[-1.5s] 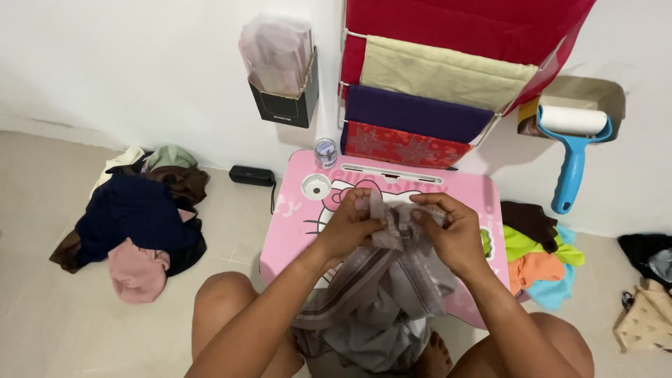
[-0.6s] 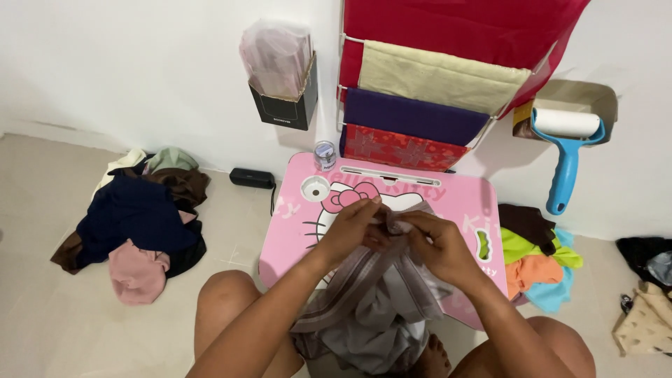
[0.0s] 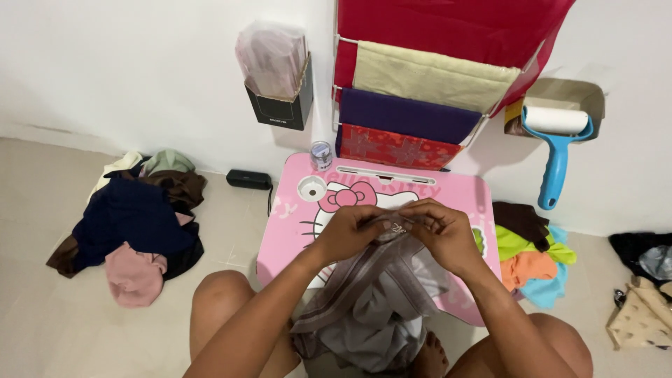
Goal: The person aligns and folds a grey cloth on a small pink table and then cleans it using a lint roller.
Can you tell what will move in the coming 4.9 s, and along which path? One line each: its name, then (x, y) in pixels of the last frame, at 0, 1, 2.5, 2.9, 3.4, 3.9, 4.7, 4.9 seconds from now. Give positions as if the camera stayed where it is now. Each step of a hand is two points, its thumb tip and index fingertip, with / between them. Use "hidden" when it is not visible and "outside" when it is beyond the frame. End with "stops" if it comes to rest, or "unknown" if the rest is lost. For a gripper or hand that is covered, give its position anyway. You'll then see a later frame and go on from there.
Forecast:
grey patterned cloth: (370, 299) (369, 300) (425, 281) (418, 282) (397, 280) (379, 325) (371, 270) (374, 271)
left hand: (389, 227)/(394, 218) (385, 226)/(383, 216) (322, 258)/(327, 254) (302, 232)/(307, 230) (273, 223)/(278, 225) (116, 259)/(105, 257) (207, 189)/(201, 178) (191, 189)/(185, 178)
right hand: (404, 227)/(401, 214) (407, 223)/(412, 206) (636, 230)/(651, 209) (634, 211)/(649, 201) (600, 196)/(612, 195) (670, 333)/(608, 299) (584, 206)/(595, 193) (600, 211)/(611, 194)

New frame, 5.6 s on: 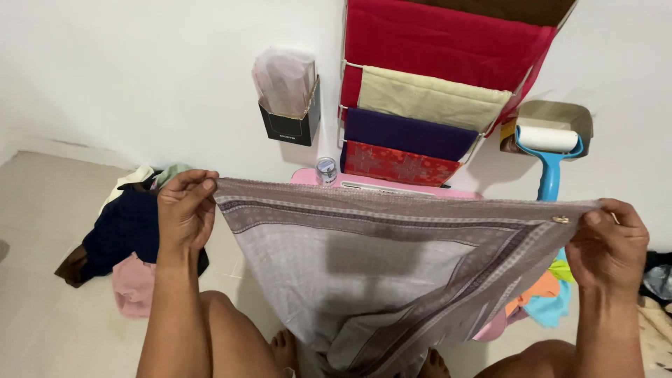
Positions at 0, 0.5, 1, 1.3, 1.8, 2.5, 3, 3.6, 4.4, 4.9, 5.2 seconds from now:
grey patterned cloth: (373, 268) (365, 269) (366, 271) (370, 271) (372, 273) (372, 277) (381, 275) (379, 276) (369, 292) stops
left hand: (213, 186)/(203, 173) (212, 180)/(200, 175) (214, 180)/(201, 176) (221, 183)/(209, 179) (234, 195)/(233, 186) (203, 197)/(196, 191) (210, 193)/(207, 190) (211, 191)/(212, 190) (383, 224)/(383, 190) (410, 224)/(412, 216) (408, 223)/(411, 216)
right hand: (585, 216)/(600, 203) (539, 214)/(549, 202) (540, 210)/(555, 209) (543, 211)/(546, 211) (533, 216)/(548, 204) (569, 227)/(581, 211) (583, 216)/(594, 207) (586, 214)/(598, 208) (422, 223)/(424, 205) (428, 223)/(430, 211) (430, 235)/(427, 229)

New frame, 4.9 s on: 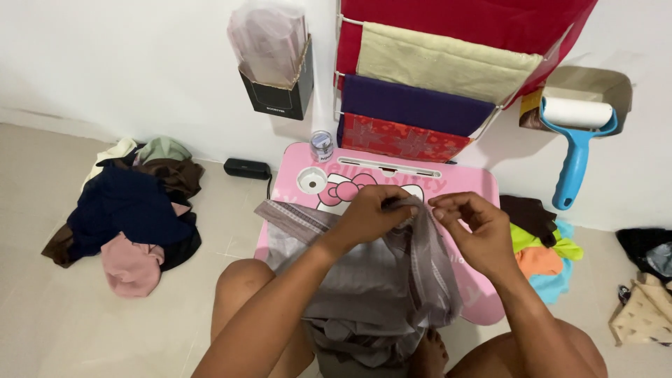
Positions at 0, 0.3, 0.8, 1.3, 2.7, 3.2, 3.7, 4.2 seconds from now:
grey patterned cloth: (373, 286) (372, 286) (373, 290) (370, 292) (340, 279) (331, 288) (327, 276) (298, 267)
left hand: (414, 214)/(416, 204) (412, 213)/(415, 205) (414, 210)/(416, 205) (412, 201)/(415, 202) (207, 169)/(213, 166) (253, 136)/(258, 135) (342, 127)/(346, 127) (325, 140)/(331, 138)
right hand: (434, 214)/(437, 200) (436, 226)/(432, 219) (434, 229)/(426, 227) (421, 248)/(415, 233) (449, 305)/(477, 301) (409, 283)/(410, 280) (372, 294)/(367, 294) (316, 287)/(325, 280)

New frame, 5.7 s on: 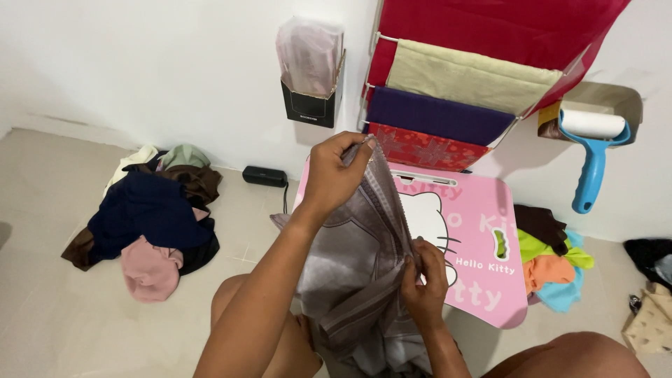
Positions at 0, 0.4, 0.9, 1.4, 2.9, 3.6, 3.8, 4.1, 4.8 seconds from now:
grey patterned cloth: (359, 268) (359, 270) (362, 277) (363, 273) (361, 277) (367, 258) (370, 256) (379, 256) (379, 247)
left hand: (371, 143)/(375, 146) (380, 147)/(383, 151) (401, 151)/(403, 156) (397, 145)/(401, 147) (411, 150)/(414, 153) (286, 113)/(292, 109) (252, 113)/(257, 112) (184, 116)/(195, 112) (248, 138)/(252, 141)
right hand: (412, 259)/(415, 246) (407, 258)/(404, 251) (415, 259)/(411, 255) (404, 268)/(405, 264) (382, 281)/(388, 285) (464, 270)/(460, 263) (500, 268)/(494, 258) (542, 250)/(537, 243) (497, 221)/(503, 208)

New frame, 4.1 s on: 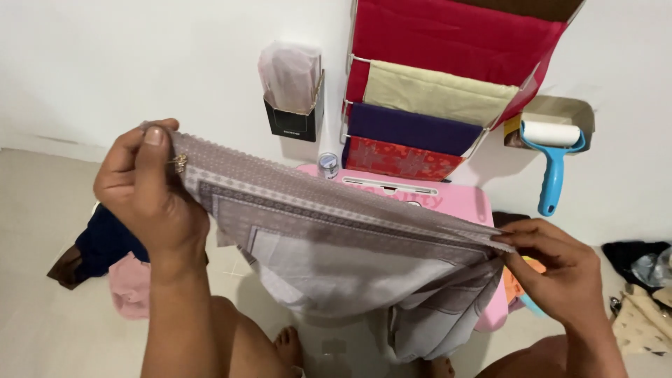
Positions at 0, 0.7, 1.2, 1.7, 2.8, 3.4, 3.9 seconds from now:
grey patterned cloth: (346, 257) (355, 252) (366, 268) (393, 292) (384, 288) (377, 285) (358, 266)
left hand: (160, 132)/(171, 128) (229, 152)/(232, 156) (301, 172)/(290, 155) (418, 241)/(422, 233) (421, 230)/(419, 230) (413, 224)/(414, 222) (310, 177)/(304, 181)
right hand: (502, 249)/(497, 242) (467, 225)/(472, 213) (462, 229)/(464, 218) (432, 240)/(433, 229) (412, 248)/(421, 245) (417, 261)/(414, 258) (428, 273)/(428, 275)

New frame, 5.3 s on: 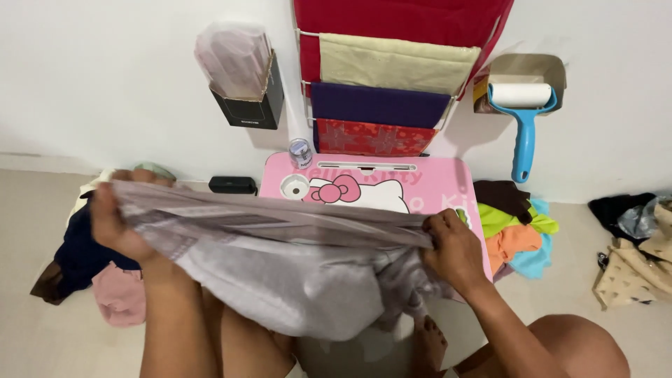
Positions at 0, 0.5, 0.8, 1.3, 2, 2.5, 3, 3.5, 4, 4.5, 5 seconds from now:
grey patterned cloth: (294, 262) (307, 257) (317, 253) (324, 253) (346, 251) (352, 256) (338, 253) (334, 257) (332, 250) stops
left hand: (101, 190)/(124, 203) (135, 165)/(138, 178) (133, 163)/(137, 177) (140, 164)/(143, 173) (149, 181)/(151, 189) (190, 185)/(187, 185) (162, 170)/(162, 179) (197, 151)/(195, 157) (226, 154)/(225, 158) (227, 159)/(226, 164) (226, 159)/(225, 166)
right hand: (435, 250)/(431, 233) (464, 249)/(472, 250) (487, 250)/(506, 249) (496, 247)/(518, 246) (574, 244)/(583, 239) (570, 230)/(573, 215) (538, 229)/(537, 225) (477, 221)/(470, 218) (446, 239)/(446, 231) (447, 237)/(453, 231) (447, 233)/(446, 227)

